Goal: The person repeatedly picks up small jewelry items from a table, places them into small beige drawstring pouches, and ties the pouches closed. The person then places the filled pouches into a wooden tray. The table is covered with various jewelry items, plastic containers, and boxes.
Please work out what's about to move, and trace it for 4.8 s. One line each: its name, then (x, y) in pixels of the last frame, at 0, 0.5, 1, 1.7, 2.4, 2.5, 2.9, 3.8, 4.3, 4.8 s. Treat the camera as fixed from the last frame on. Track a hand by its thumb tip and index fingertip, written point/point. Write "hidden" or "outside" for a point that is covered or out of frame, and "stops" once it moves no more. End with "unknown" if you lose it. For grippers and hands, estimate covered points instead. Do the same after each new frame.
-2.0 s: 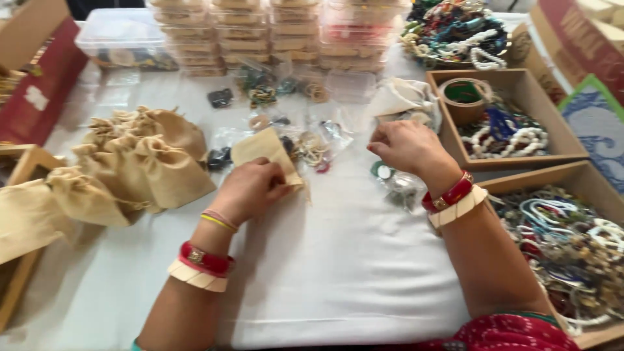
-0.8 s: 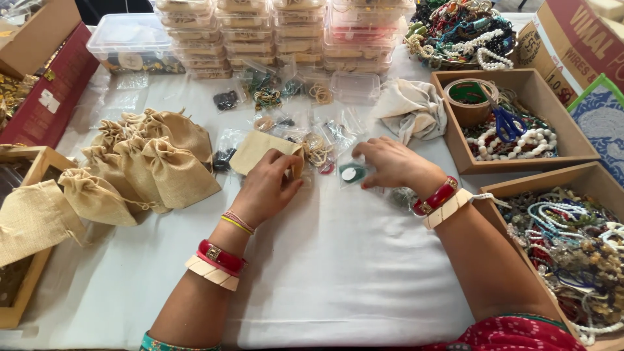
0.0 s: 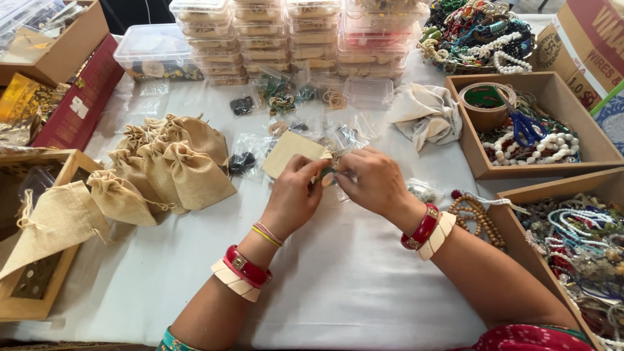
beige drawstring pouch: (292, 155) (292, 165) (299, 205) (311, 208) (322, 200) (322, 202) (319, 182) (325, 172) (323, 170) (208, 184)
plastic packet with green jewelry: (330, 175) (334, 175) (315, 187) hidden hidden hidden hidden hidden hidden hidden
left hand: (322, 181)/(327, 163) (328, 186)/(336, 158) (304, 180)/(321, 165) (319, 178)/(321, 152) (323, 172)/(333, 168) (324, 172)/(336, 168) (294, 150)/(314, 151) (269, 155)/(259, 168) (321, 183)/(300, 134) (188, 172)/(187, 149)
right hand: (340, 175)/(344, 173) (339, 173)/(331, 170) (322, 200)/(326, 178) (327, 194)/(326, 187) (329, 191)/(334, 182) (331, 196)/(341, 196) (340, 165)/(340, 142) (369, 135)/(378, 153) (364, 148)/(354, 157) (367, 148)/(343, 158)

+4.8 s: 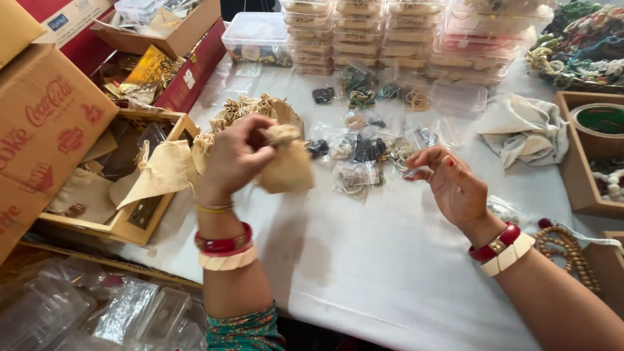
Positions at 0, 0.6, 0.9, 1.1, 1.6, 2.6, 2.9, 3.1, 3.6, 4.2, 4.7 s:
beige drawstring pouch: (285, 163) (204, 153) stops
beige drawstring pouch: hidden hidden hidden (174, 157) (224, 91) (355, 198) (346, 208) (346, 208) (400, 181) (414, 172) (396, 188)
beige drawstring pouch: (164, 172) (164, 172) (168, 163) (171, 160) (221, 93) (341, 154) (313, 208) (284, 201) stops
left hand: (272, 148)/(274, 126) (188, 123)/(188, 120) (142, 143)/(125, 145) (161, 152)/(148, 155) (199, 104)/(199, 104) (323, 155)/(338, 134) (306, 174)/(304, 158) (318, 175)/(298, 158) (363, 198)/(346, 143) (346, 165)/(329, 149) (371, 174)/(383, 173)
right hand: (451, 157)/(421, 163) (440, 228)/(405, 230) outside outside outside (403, 181)/(407, 182) (374, 203)/(377, 184) (371, 219)/(375, 206) (425, 170)/(433, 170) (437, 165)/(442, 153) (441, 183)/(447, 174)

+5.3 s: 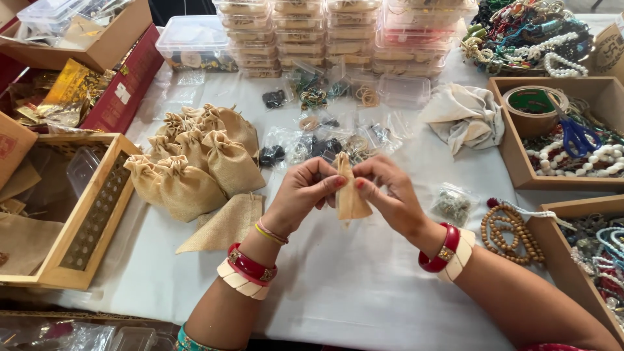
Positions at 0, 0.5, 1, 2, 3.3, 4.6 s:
beige drawstring pouch: (349, 191) (348, 195) (323, 174) (315, 178) (328, 188) (330, 200)
plastic packet of grey-green beads: (451, 204) (451, 204) (451, 204) (425, 215) (335, 177) hidden
left hand: (339, 177)/(337, 181) (347, 183)/(337, 184) (307, 171)/(297, 171) (330, 182)/(323, 179) (318, 166)/(310, 155) (316, 160)/(326, 158)
right hand: (359, 181)/(358, 172) (356, 187)/(350, 180) (402, 182)/(403, 155) (428, 214)/(415, 199) (333, 220)/(340, 159) (364, 191)/(355, 189)

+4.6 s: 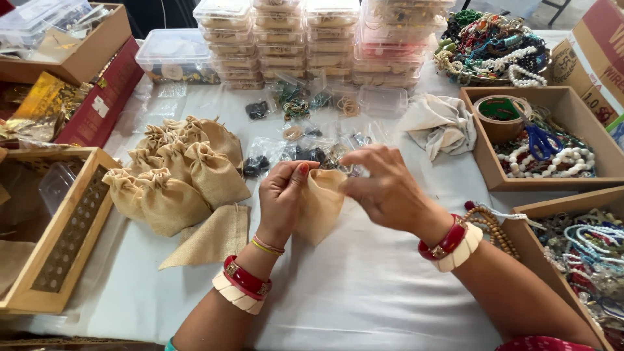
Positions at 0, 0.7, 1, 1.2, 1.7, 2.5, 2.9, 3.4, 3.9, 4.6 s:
beige drawstring pouch: (319, 205) (324, 191) (326, 181) (325, 182) (301, 185) (75, 196) (101, 193) (95, 160) (122, 155) (122, 155)
beige drawstring pouch: (213, 239) (213, 239) (213, 239) (213, 239) (213, 239) (213, 239) (213, 239) (213, 239) (213, 239) (246, 239)
left hand: (305, 166)/(314, 164) (292, 159)/(300, 157) (258, 151)/(252, 146) (258, 154)/(253, 150) (307, 178)/(296, 155) (25, 200)/outside (73, 174)/(36, 171) (97, 153)/(58, 140) (206, 156)/(202, 164) (248, 208)/(251, 196)
right hand: (352, 195)/(344, 193) (358, 174)/(351, 148) (382, 152)/(372, 149) (380, 155)/(369, 156) (354, 178)/(345, 169) (348, 194)/(340, 180) (346, 197)/(339, 183) (346, 198)/(339, 185) (343, 201)/(336, 187) (340, 203)/(333, 192)

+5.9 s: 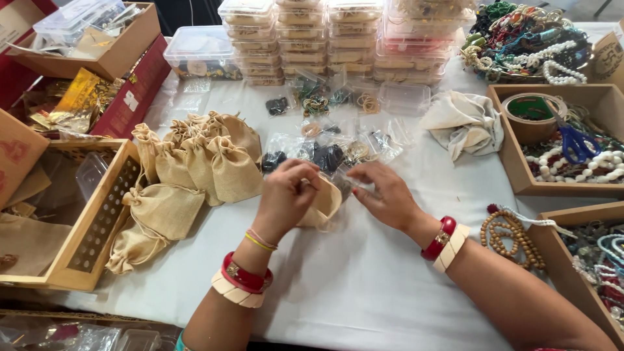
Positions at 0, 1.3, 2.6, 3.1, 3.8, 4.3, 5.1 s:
beige drawstring pouch: (321, 203) (335, 214) (344, 193) (360, 207) (338, 188) (329, 185) (324, 193)
left hand: (313, 184)/(316, 184) (330, 202)/(342, 187) (328, 189)/(331, 161) (308, 169)/(309, 144) (315, 169)/(318, 167) (295, 158)/(296, 160) (328, 199)/(319, 156)
right hand: (356, 190)/(349, 173) (344, 208)/(341, 200) (364, 197)/(359, 188) (364, 198)/(361, 195) (371, 186)/(358, 178) (365, 174)/(363, 178) (375, 186)/(362, 196)

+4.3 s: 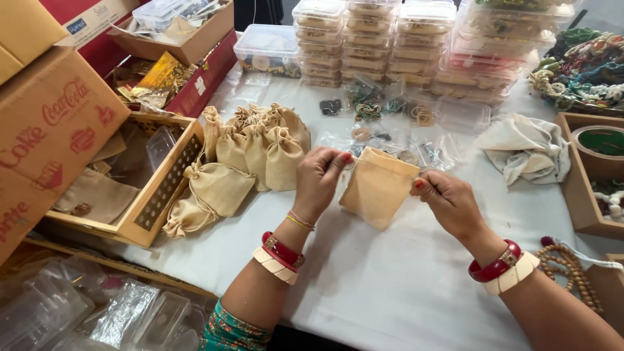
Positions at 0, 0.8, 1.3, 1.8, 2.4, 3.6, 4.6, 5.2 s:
beige drawstring pouch: (378, 187) (374, 193) (294, 173) (261, 190) (256, 194) stops
beige drawstring pouch: hidden hidden hidden hidden hidden (255, 113) (348, 222) (302, 214)
beige drawstring pouch: hidden hidden hidden hidden hidden (251, 117) (389, 205) (407, 210)
left hand: (350, 156)/(349, 158) (379, 199)/(375, 157) (292, 146)/(292, 136) (251, 165)/(245, 162) (128, 148)/(116, 152) (244, 122)/(227, 101) (319, 190)/(323, 188) (411, 211)/(391, 199)
right hand: (416, 183)/(412, 187) (428, 195)/(412, 203) (414, 194)/(395, 191) (414, 193)/(395, 190) (413, 195)/(395, 190) (422, 199)/(404, 195) (417, 202)/(409, 187) (419, 193)/(410, 179)

